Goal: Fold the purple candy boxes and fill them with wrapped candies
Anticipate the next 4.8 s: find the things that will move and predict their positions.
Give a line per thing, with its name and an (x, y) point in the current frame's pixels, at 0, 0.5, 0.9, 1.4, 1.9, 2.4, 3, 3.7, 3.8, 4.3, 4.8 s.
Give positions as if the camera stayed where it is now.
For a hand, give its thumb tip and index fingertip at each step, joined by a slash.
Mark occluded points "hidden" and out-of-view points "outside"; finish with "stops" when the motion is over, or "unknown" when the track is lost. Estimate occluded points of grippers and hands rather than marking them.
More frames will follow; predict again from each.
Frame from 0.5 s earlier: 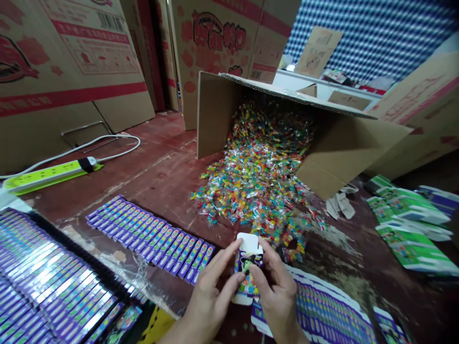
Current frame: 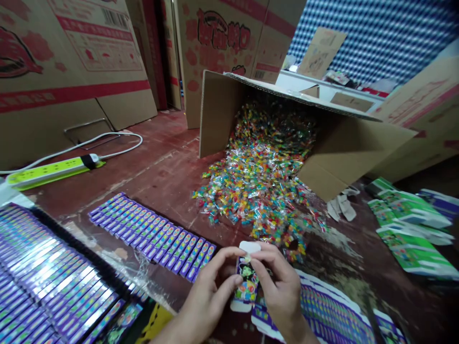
purple candy box: (247, 280) (247, 284) (243, 275) (244, 279) (251, 270) (259, 275) (252, 274) (247, 279) (251, 279) (240, 275) (221, 270)
left hand: (240, 277)/(243, 257) (240, 278)/(240, 259) (238, 273)/(240, 249) (244, 277)/(237, 260) (254, 285)/(253, 274) (258, 280)/(261, 273) (252, 276)/(247, 250) (243, 282)/(239, 256) (242, 285)/(242, 255) (240, 274)/(239, 255) (205, 250)/(204, 234)
right hand: (256, 261)/(253, 258) (249, 256)/(255, 260) (244, 287)/(246, 256) (290, 255)/(287, 249) (291, 251)/(293, 254) (282, 243)/(281, 245) (261, 267)/(257, 253) (250, 259)/(256, 260) (251, 256)/(259, 264) (241, 302)/(240, 252) (223, 293)/(231, 247)

